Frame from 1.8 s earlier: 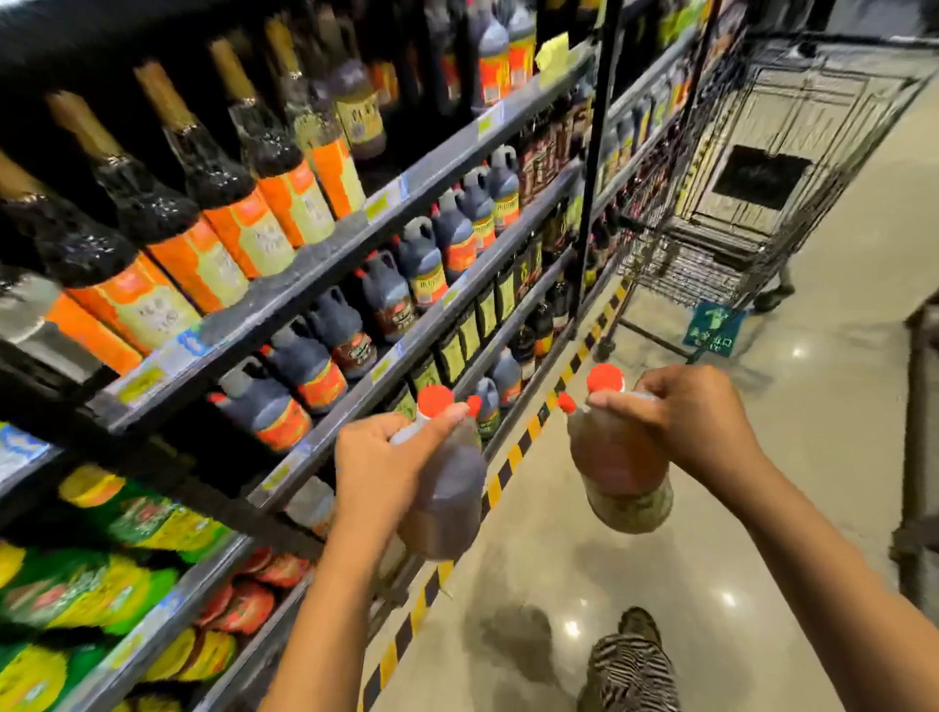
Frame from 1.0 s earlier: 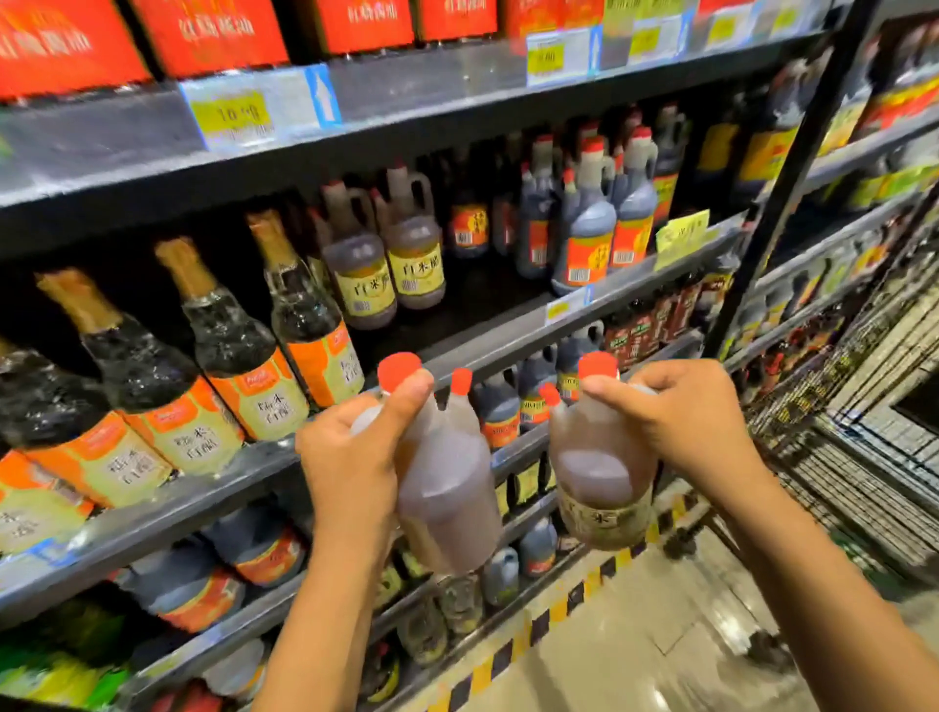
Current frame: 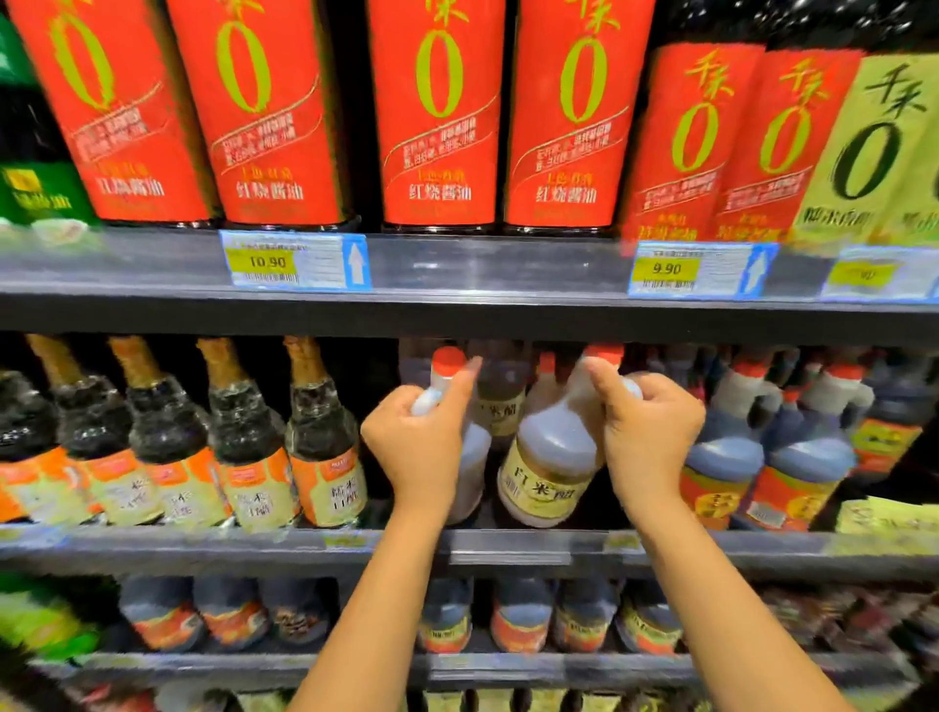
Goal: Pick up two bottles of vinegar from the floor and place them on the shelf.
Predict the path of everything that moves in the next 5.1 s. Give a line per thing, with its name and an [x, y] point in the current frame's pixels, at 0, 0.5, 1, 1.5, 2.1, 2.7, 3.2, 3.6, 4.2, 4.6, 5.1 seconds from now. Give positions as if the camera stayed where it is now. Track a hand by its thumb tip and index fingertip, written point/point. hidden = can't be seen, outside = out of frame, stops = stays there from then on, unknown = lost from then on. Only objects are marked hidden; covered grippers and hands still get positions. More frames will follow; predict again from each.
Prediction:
white rice vinegar jug with red cap: [458, 445] [443, 443] [441, 445] [448, 441] [441, 416] [426, 416] [429, 422] [426, 418] hidden hidden hidden
white rice vinegar jug with red cap: [558, 445] [540, 446] [543, 445] [540, 443] [523, 435] [504, 421] [506, 421] [502, 420] hidden hidden hidden
left hand: [469, 362]/[429, 430] [456, 433]/[419, 418] [476, 478]/[411, 422] [467, 487]/[432, 430] [480, 457]/[422, 443] [458, 452]/[398, 442] [467, 490]/[406, 459] outside outside unknown
right hand: [582, 358]/[625, 419] [544, 373]/[559, 396] [520, 472]/[563, 432] [517, 483]/[559, 443] [506, 474]/[544, 433] [487, 457]/[523, 419] [481, 497]/[519, 463] outside/[365, 676] outside outside outside

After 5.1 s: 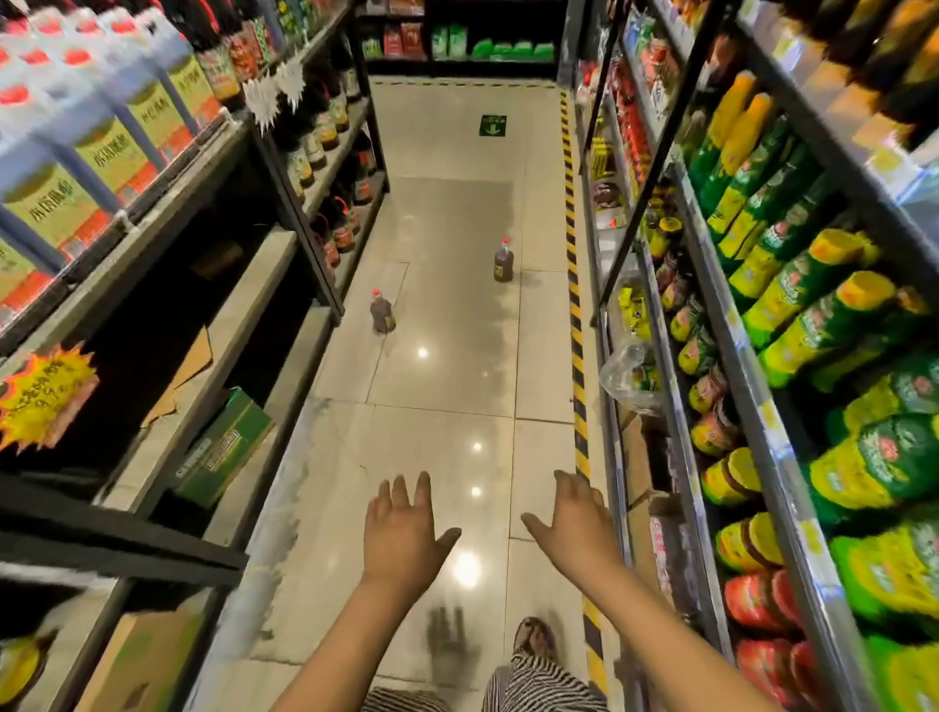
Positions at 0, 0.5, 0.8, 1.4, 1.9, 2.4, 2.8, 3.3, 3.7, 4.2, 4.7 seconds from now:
white rice vinegar jug with red cap: [381, 313] [381, 313] [381, 313] [381, 313] [381, 313] [381, 313] [381, 313] [381, 313] [382, 310] [396, 279] [392, 233]
white rice vinegar jug with red cap: [503, 261] [503, 261] [503, 261] [503, 261] [503, 261] [503, 261] [496, 261] [446, 276] [430, 276] [425, 238] [391, 181]
left hand: [459, 515]/[419, 462] [442, 374]/[404, 350] [421, 281]/[391, 262] [480, 189]/[457, 182] [473, 179]/[451, 186] [447, 264]/[428, 264] [439, 279]/[421, 284] [392, 284]/[370, 289] [377, 296]/[377, 301] [386, 260]/[391, 269] [385, 207]/[396, 214]
right hand: [526, 505]/[558, 465] [494, 372]/[514, 351] [463, 274]/[485, 264] [519, 192]/[536, 192] [509, 190]/[524, 193] [501, 250]/[511, 250] [491, 249]/[491, 251] [440, 262]/[441, 260] [423, 266]/[424, 263] [418, 231]/[428, 222] [388, 162]/[393, 159]

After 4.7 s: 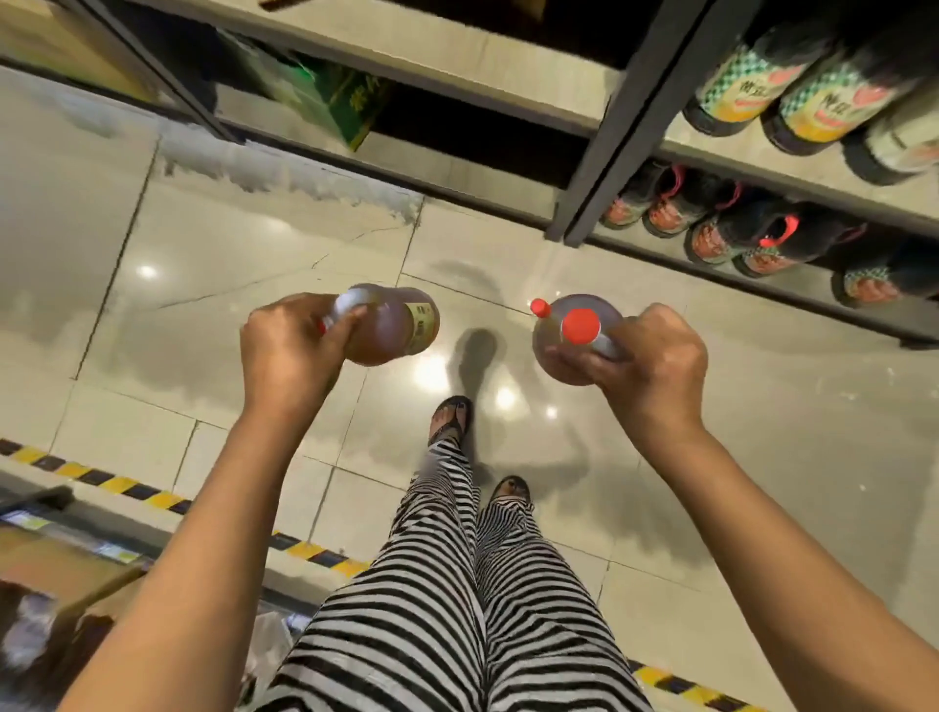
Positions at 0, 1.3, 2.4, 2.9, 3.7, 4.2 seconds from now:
white rice vinegar jug with red cap: [381, 323] outside outside outside hidden hidden
white rice vinegar jug with red cap: [577, 338] outside outside outside hidden hidden
left hand: [353, 306]/[335, 335] outside outside unknown
right hand: [549, 333]/[600, 353] outside outside outside unknown

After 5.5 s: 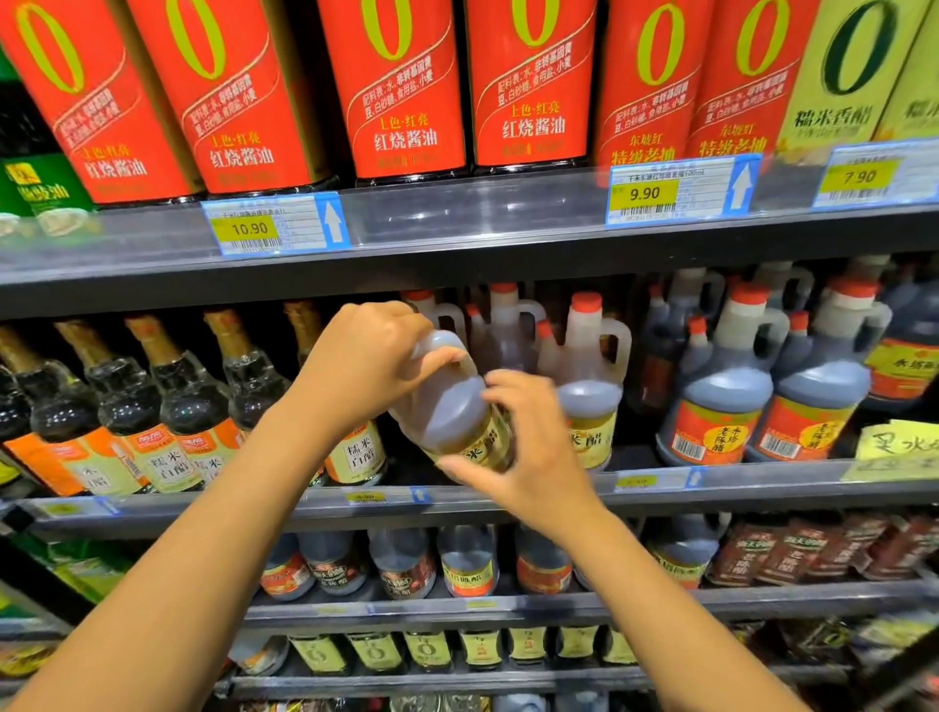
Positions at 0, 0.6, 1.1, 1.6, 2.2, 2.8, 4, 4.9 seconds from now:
white rice vinegar jug with red cap: [450, 407] [468, 392] [450, 398] [451, 398] [418, 392] stops
white rice vinegar jug with red cap: [582, 389] [582, 389] [582, 389] [580, 386] [574, 387] [571, 389] [506, 391] [506, 390]
left hand: [460, 346]/[418, 342] [477, 426]/[406, 346] [479, 426]/[424, 400] [505, 439]/[421, 391] [460, 432]/[380, 367] [462, 438]/[402, 411] [460, 448]/[403, 411] [404, 438]/[359, 401]
right hand: [450, 443]/[496, 378] [438, 435]/[491, 397] [451, 446]/[487, 397] [537, 414]/[594, 396] [537, 426]/[589, 385] [536, 425]/[586, 386] [483, 446]/[509, 407] [494, 454]/[524, 408]

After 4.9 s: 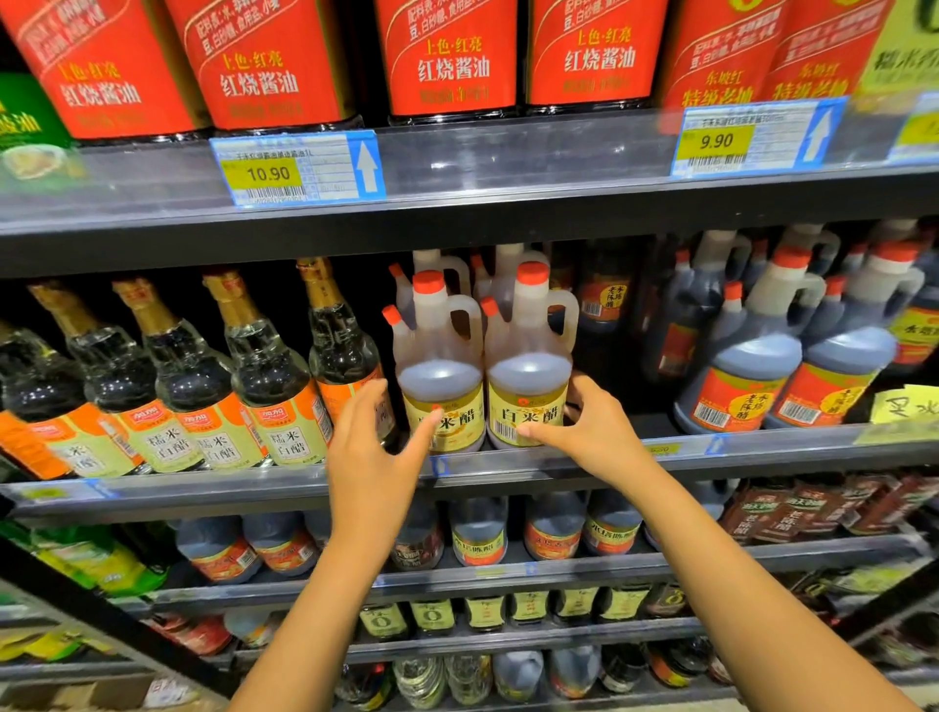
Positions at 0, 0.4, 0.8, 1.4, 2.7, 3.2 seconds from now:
glass vinegar bottle with gold neck and orange label: [345, 360] [357, 376] [350, 377] stops
left hand: [430, 411]/[378, 372] [363, 304]/[289, 279] [351, 311]/[315, 307] [348, 324]/[325, 299] [471, 411]/[385, 364] [473, 416]/[387, 369]

